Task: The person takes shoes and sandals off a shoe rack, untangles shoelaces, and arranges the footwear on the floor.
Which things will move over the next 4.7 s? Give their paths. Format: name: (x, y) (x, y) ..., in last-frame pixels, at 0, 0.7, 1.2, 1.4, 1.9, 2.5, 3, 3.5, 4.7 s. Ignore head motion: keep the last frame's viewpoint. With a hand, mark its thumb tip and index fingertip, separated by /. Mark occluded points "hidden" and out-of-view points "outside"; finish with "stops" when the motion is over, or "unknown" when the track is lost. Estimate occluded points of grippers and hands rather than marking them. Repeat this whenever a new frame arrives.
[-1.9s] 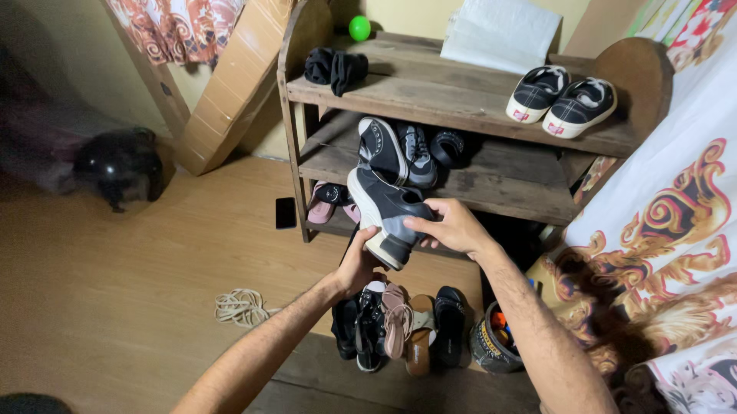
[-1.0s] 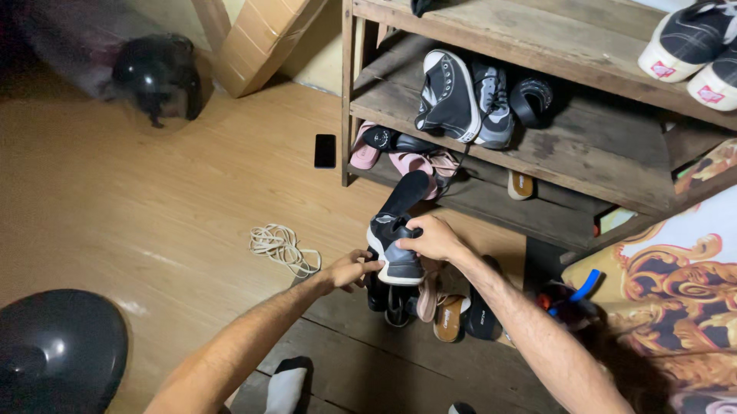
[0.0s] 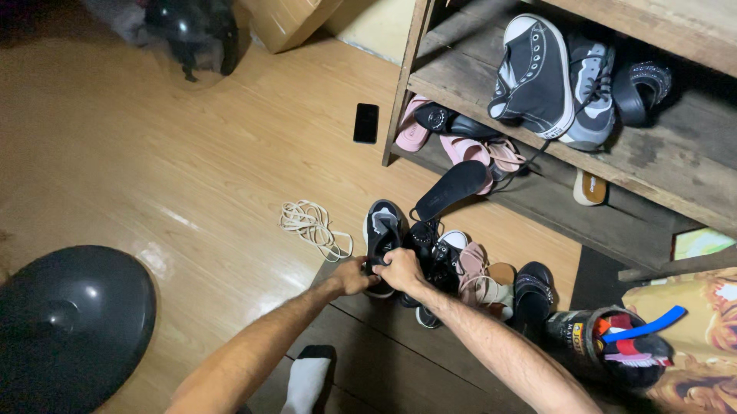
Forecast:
pink slide sandal: (466, 153) (466, 153) (466, 153) (466, 153) (466, 153) (491, 150) (500, 155) (508, 156) (547, 169)
flat black sandal with thin strap: (450, 190) (450, 190) (450, 190) (450, 190) (466, 189) (466, 187) (463, 189) (458, 187) (468, 188)
left hand: (378, 281)/(366, 257) (381, 292)/(370, 280) (400, 278)/(393, 270) (412, 270)/(405, 259) (447, 241)/(441, 234) (460, 234)/(453, 227) (458, 237)/(452, 230) (455, 232)/(452, 225) (492, 205)/(483, 213)
right hand: (375, 268)/(385, 265) (384, 281)/(383, 281) (424, 233)/(423, 230) (452, 217)/(450, 213) (481, 207)/(497, 185) (480, 200)/(494, 183) (481, 198)/(497, 180) (492, 194)/(505, 177) (522, 207)/(540, 185)

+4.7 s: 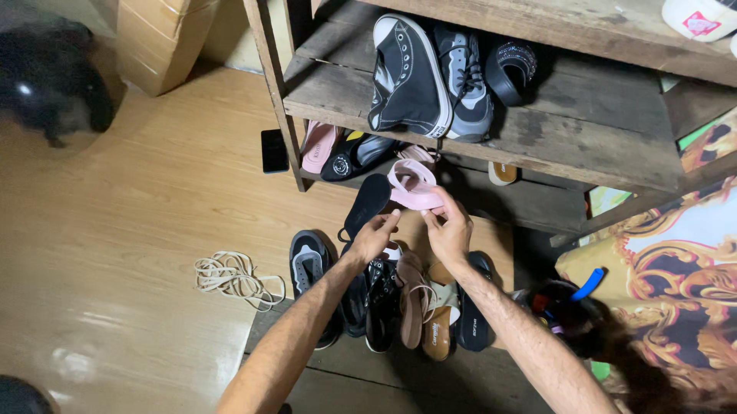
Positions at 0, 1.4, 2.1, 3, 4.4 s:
pink slide sandal: (415, 186) (434, 226) (368, 259) (345, 288) (338, 314)
flat black sandal with thin strap: (366, 206) (373, 224) stops
left hand: (398, 215)/(396, 221) (421, 255)/(421, 246) (353, 299)/(351, 275) (339, 319)/(322, 300) (341, 298)/(340, 282)
right hand: (425, 212)/(435, 187) (454, 244)/(476, 215) (383, 283)/(391, 258) (362, 303)/(362, 292) (357, 275)/(360, 260)

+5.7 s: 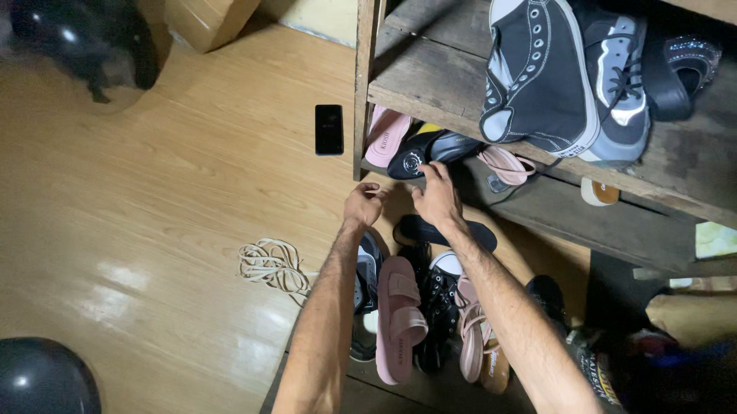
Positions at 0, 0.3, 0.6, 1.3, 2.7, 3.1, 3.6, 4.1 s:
black pointed heel with silver ornament: (428, 153) (427, 153) (428, 159) (442, 175) (444, 178) (446, 177) (447, 180) (460, 183)
dusty pink strappy sandal: (506, 167) (506, 167) (506, 167) (506, 167) (504, 177) (505, 175) (511, 183) (523, 196)
left hand: (383, 196)/(379, 190) (390, 184)/(375, 177) (399, 181)/(387, 180) (422, 205)/(409, 207) (440, 217)/(436, 179) (439, 222)/(438, 178) (436, 221)/(432, 182) (439, 220)/(437, 187)
right hand: (416, 189)/(420, 168) (412, 179)/(418, 162) (415, 180)/(420, 167) (433, 187)/(445, 183) (497, 189)/(515, 181) (501, 191)/(512, 172) (504, 202)/(518, 188) (515, 220)/(529, 209)

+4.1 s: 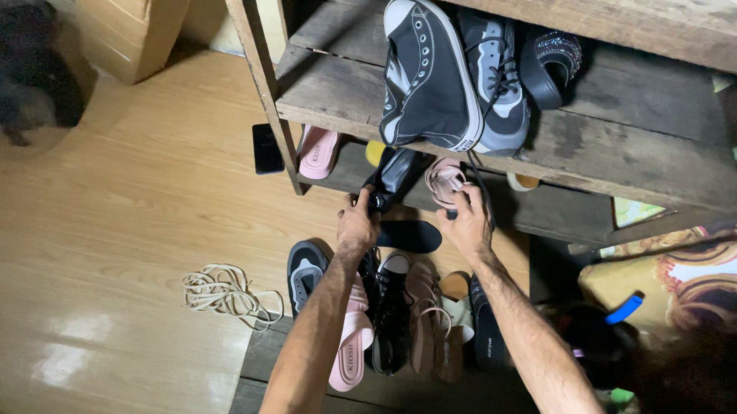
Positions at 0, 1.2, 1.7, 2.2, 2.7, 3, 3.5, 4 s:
dusty pink strappy sandal: (446, 184) (435, 226) (396, 282) (385, 308) (385, 295) (384, 296) (392, 310) (392, 310)
left hand: (377, 217)/(371, 186) (403, 271)/(408, 225) (383, 341)/(389, 288) (372, 368)/(380, 319) (373, 366)/(375, 331) (377, 356)/(373, 330) (359, 321)/(360, 293) (336, 279)/(336, 255)
right hand: (443, 208)/(452, 196) (439, 268)/(448, 256) (400, 343)/(398, 324) (390, 373)/(386, 359) (385, 373)/(383, 339) (387, 348)/(388, 333) (381, 303)/(380, 290) (358, 260)/(356, 248)

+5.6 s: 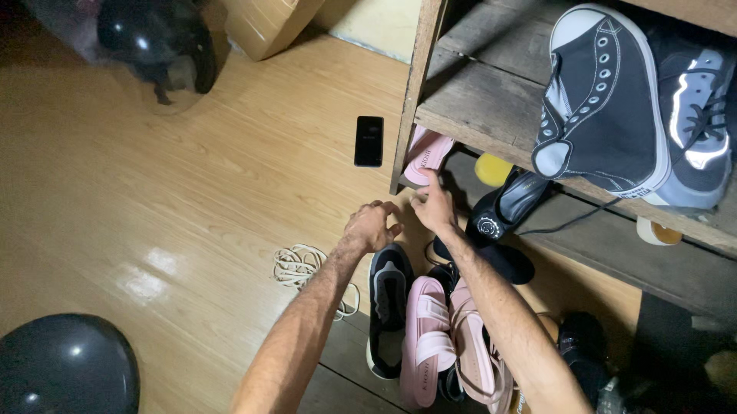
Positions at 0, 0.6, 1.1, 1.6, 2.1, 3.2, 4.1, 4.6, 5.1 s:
pink slide sandal: (427, 156) (428, 156) (430, 157) (441, 174) (462, 222) (563, 373) (562, 400) stops
left hand: (401, 229)/(396, 213) (389, 237)/(385, 219) (386, 242)/(382, 225) (412, 228)/(407, 227) (444, 229)/(455, 240) outside/(565, 403) outside outside outside
right hand: (412, 199)/(421, 170) (412, 193)/(419, 173) (423, 192)/(418, 176) (440, 216)/(441, 206) (469, 285)/(478, 269) outside/(584, 400) outside outside outside

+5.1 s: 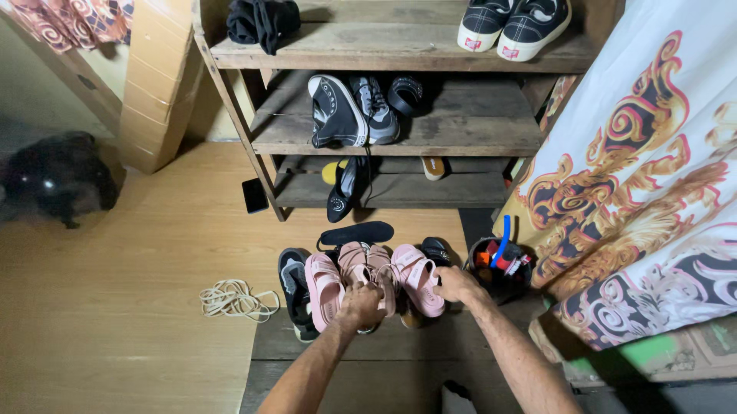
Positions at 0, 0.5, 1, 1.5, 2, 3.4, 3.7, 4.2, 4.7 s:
black low-top sneaker with white laces: (533, 29) (533, 29) (533, 29) (533, 29) (533, 29) (542, 16) (546, 20) (538, 1) (515, 36)
left hand: (382, 313)/(380, 294) (408, 273)/(403, 253) (414, 238)/(411, 216) (427, 200)/(427, 177) (453, 130)/(450, 108) (485, 66)/(488, 29) (505, 40)/(496, 33) (527, 19)/(515, 45) (486, 50)/(484, 76)
right hand: (436, 290)/(435, 275) (444, 259)/(444, 241) (454, 247)/(452, 222) (483, 183)/(483, 151) (504, 105)/(505, 64) (511, 54)/(536, 10) (513, 56)/(541, 16) (506, 82)/(534, 41) (481, 114)/(515, 53)

